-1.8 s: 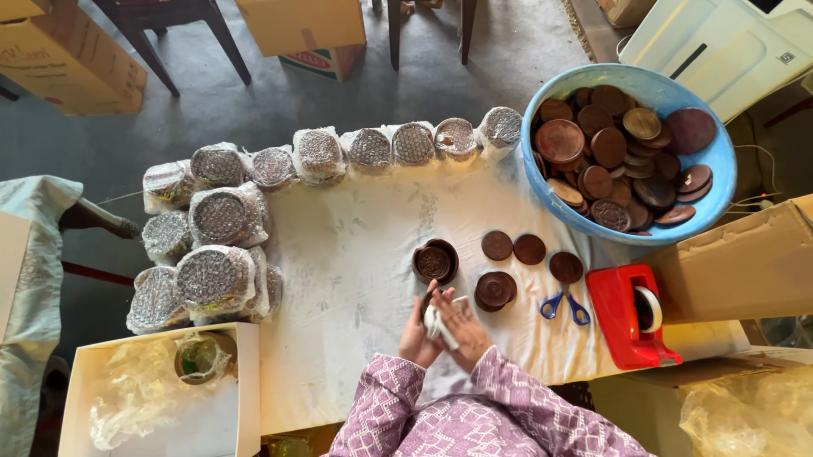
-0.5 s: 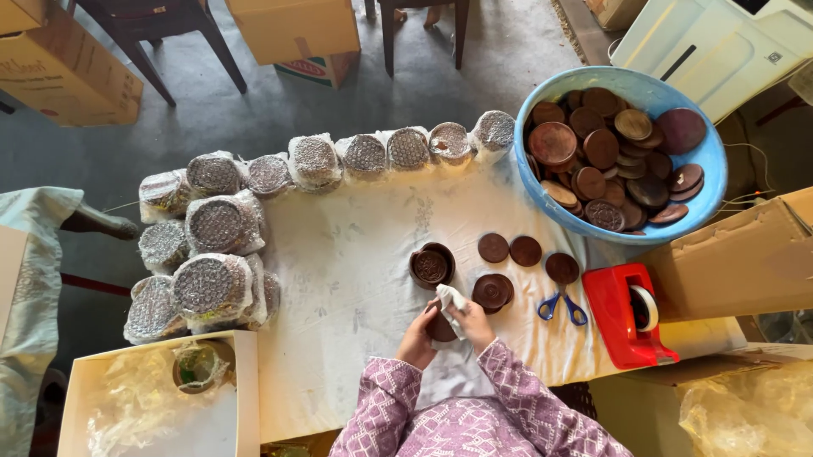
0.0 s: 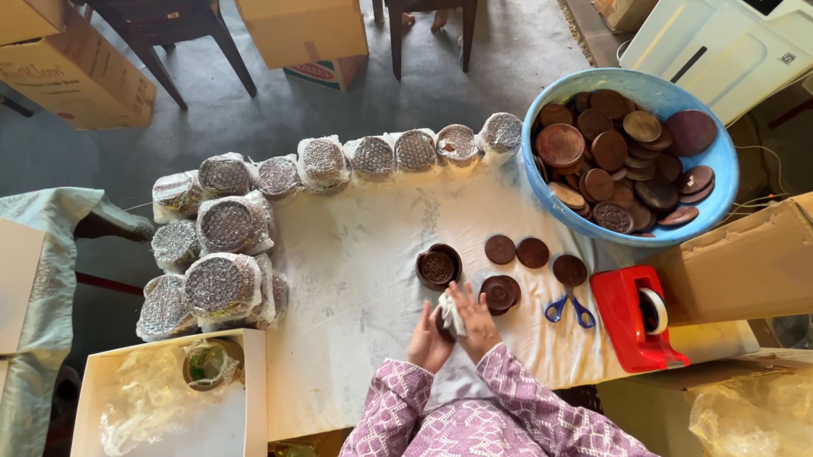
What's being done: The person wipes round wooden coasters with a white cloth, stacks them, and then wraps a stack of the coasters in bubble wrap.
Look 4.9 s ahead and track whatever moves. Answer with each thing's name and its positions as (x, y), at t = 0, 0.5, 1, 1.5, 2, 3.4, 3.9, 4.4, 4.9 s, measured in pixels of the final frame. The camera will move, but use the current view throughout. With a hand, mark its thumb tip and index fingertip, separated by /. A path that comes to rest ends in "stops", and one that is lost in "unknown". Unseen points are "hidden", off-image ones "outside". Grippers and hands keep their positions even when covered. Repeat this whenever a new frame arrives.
white cloth: (451, 314) (444, 313) (448, 301) (466, 299) (460, 300) (446, 307) (460, 291) (474, 309) (454, 294)
left hand: (424, 303)/(455, 297) (415, 305)/(451, 296) (408, 304)/(442, 287) (474, 329)/(444, 284) (447, 313)/(453, 303) (435, 312)/(458, 300) (445, 310)/(460, 300) (466, 330)/(453, 292) (442, 305)/(456, 292)
right hand: (454, 317)/(447, 289) (435, 328)/(436, 293) (445, 309)/(445, 286) (463, 298)/(447, 296) (464, 309)/(465, 283) (446, 317)/(446, 283) (451, 305)/(464, 271) (476, 299)/(460, 300) (459, 306)/(466, 286)

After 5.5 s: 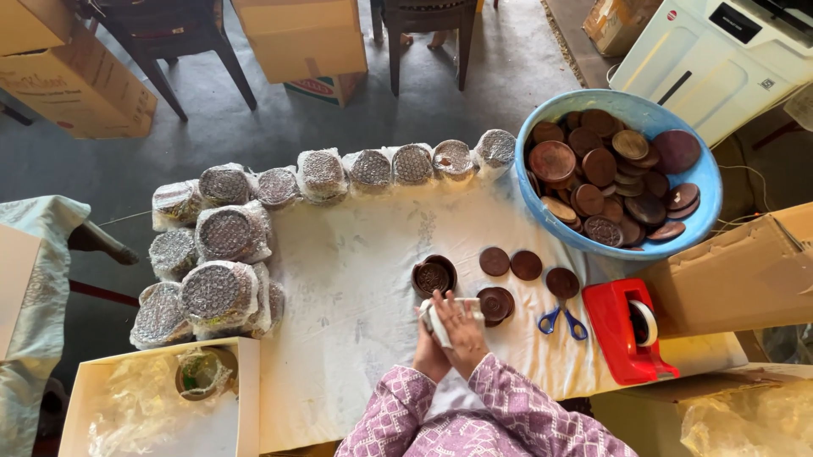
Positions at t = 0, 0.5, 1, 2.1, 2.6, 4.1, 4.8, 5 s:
white cloth: (437, 319) (432, 320) (433, 313) (479, 316) (438, 329) (448, 322) (470, 297) (472, 302)
left hand: (415, 309)/(454, 303) (406, 312)/(446, 301) (410, 312)/(448, 300) (454, 318)/(439, 289) (408, 310)/(446, 303) (422, 307)/(455, 298) (470, 325)/(457, 292) (480, 336)/(457, 297)
right hand: (444, 325)/(432, 299) (434, 330)/(436, 297) (436, 319)/(440, 286) (474, 311)/(470, 304) (442, 335)/(435, 307) (450, 331)/(451, 299) (484, 301)/(465, 297) (470, 306)/(457, 299)

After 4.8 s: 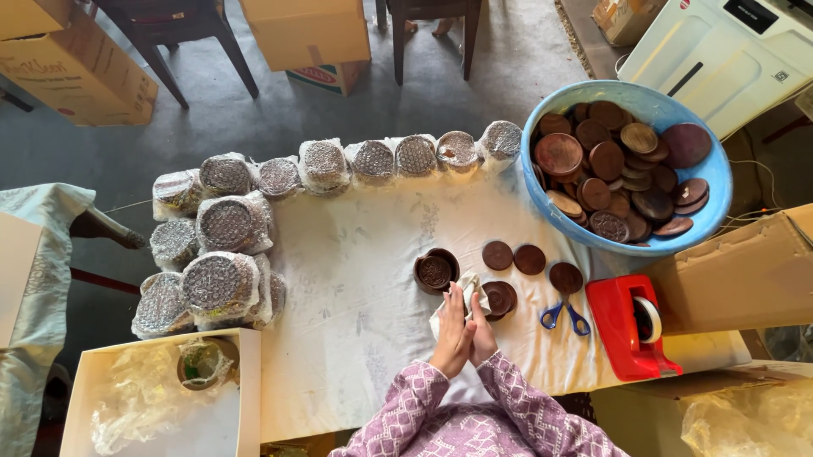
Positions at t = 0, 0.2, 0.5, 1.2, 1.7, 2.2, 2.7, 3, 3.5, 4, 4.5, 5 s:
white cloth: (469, 292) (471, 297) (473, 297) (447, 308) (441, 311) (452, 307) (466, 300) (468, 307) (444, 310) (467, 290) (465, 327) (492, 319)
carved dark wooden coaster: hidden hidden (453, 312) hidden hidden hidden hidden (440, 312) (440, 316) (441, 319) (441, 322) (441, 288)
left hand: (468, 321)/(456, 287) (478, 331)/(456, 292) (454, 317)/(433, 289) (415, 307)/(458, 300) (410, 305)/(453, 291) (414, 304)/(453, 287) (477, 336)/(454, 295) (445, 306)/(429, 284) (436, 304)/(454, 296) (463, 325)/(456, 294) (455, 342)/(443, 309) (454, 309)/(430, 272)
right hand: (482, 296)/(464, 291) (469, 301)/(456, 294) (470, 302)/(468, 296) (450, 321)/(451, 291) (445, 322)/(447, 292) (452, 321)/(457, 292) (471, 302)/(455, 296) (464, 311)/(461, 305) (453, 320)/(450, 293) (475, 291)/(461, 289) (462, 322)/(459, 317) (491, 312)/(490, 307)

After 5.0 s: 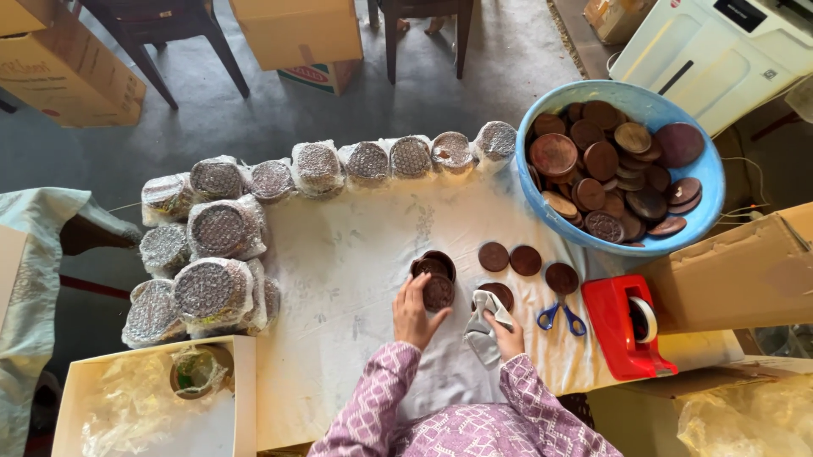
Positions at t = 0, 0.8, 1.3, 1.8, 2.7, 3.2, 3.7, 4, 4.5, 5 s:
white cloth: (486, 320) (467, 335) (533, 289) (512, 281) (506, 290) (429, 312) (425, 326) (433, 312) (435, 309) (446, 303)
carved dark wooden coaster: (436, 291) (434, 269) stops
plain brown wooden coaster: hidden hidden hidden hidden (504, 279) (428, 327) (429, 304) (433, 308) (441, 314) (447, 320)
dark round wooden coaster: (494, 298) (494, 298) (494, 298) (513, 282) (562, 264) stops
left hand: (449, 312)/(425, 274) (419, 326)/(405, 304) (425, 326)/(415, 305) (435, 333)/(427, 313) (436, 332)/(431, 316) (415, 310)/(440, 301) (389, 308)/(425, 294) (414, 315)/(443, 303) (423, 312)/(448, 302) (428, 310)/(456, 303)
right hand: (486, 314)/(485, 308) (475, 344)/(467, 320) (534, 305)/(545, 280) (506, 288)/(516, 260) (496, 299)/(508, 274) (436, 316)/(433, 294) (428, 339)/(419, 313) (439, 323)/(429, 298) (442, 321)/(432, 294) (455, 315)/(449, 295)

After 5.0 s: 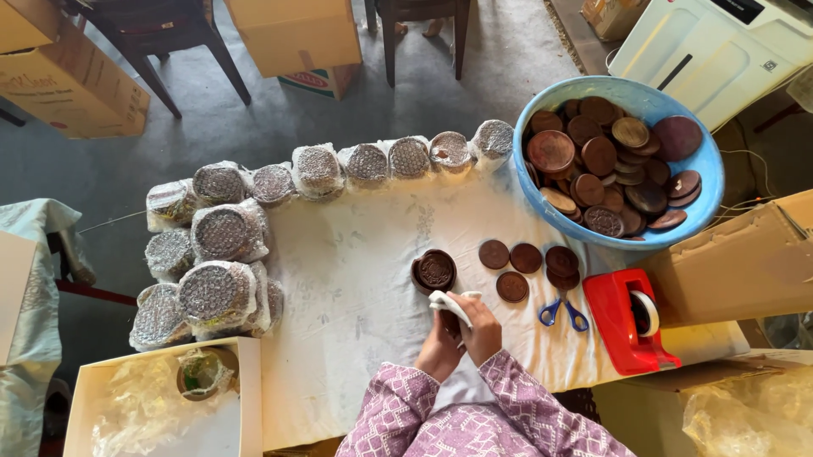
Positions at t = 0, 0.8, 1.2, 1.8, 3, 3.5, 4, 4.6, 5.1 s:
white cloth: (448, 303) (448, 329) (437, 329) (462, 293) (439, 323) (437, 324) (466, 296) (490, 304) (512, 326)
plain brown wooden coaster: (450, 320) (441, 307) (443, 307) (444, 307) (438, 308) (438, 310) (457, 322) (443, 310) (438, 270)
left hand: (430, 310)/(459, 303) (417, 307)/(440, 292) (424, 314)/(446, 309) (460, 323)/(436, 291) (391, 311)/(439, 298) (391, 316)/(435, 303) (468, 333)/(454, 299) (462, 326)/(439, 285) (449, 290)/(433, 246)
right hand: (457, 315)/(451, 295) (466, 336)/(443, 321) (450, 335)/(434, 314) (463, 301)/(452, 296) (439, 337)/(429, 310) (437, 340)/(427, 313) (459, 306)/(455, 293) (475, 311)/(481, 300) (504, 323)/(513, 312)

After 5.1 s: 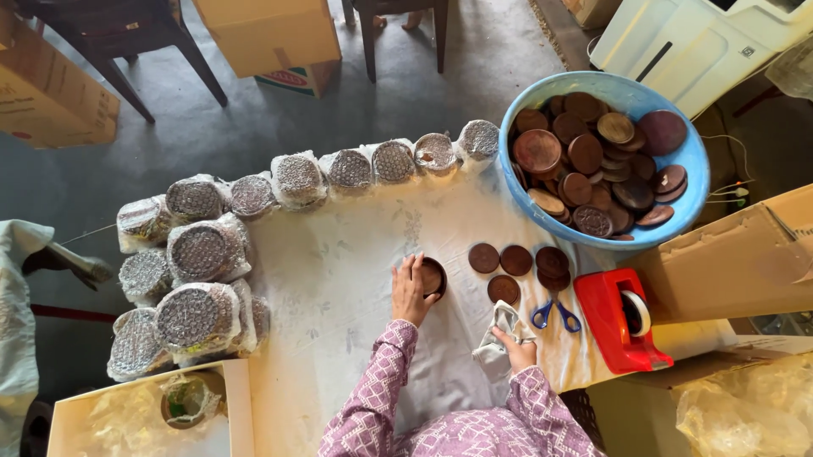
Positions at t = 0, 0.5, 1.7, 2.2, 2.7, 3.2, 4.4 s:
white cloth: (503, 330) (502, 329) (521, 275) (536, 269) (520, 272) (501, 274) (427, 325)
dark round wooden coaster: (551, 261) (551, 261) (551, 261) (544, 259) (498, 266) (499, 273) hidden
left hand: (438, 296)/(420, 253) (437, 297)/(417, 252) (399, 331)/(383, 313) (391, 340)/(380, 325) (389, 338)/(388, 326) (393, 338)/(394, 328) (416, 313)/(443, 300)
right hand: (494, 328)/(504, 316) (494, 328)/(501, 319) (524, 285)/(532, 271) (530, 276)/(543, 255) (510, 274)/(529, 252) (496, 277)/(511, 256) (427, 327)/(438, 296)

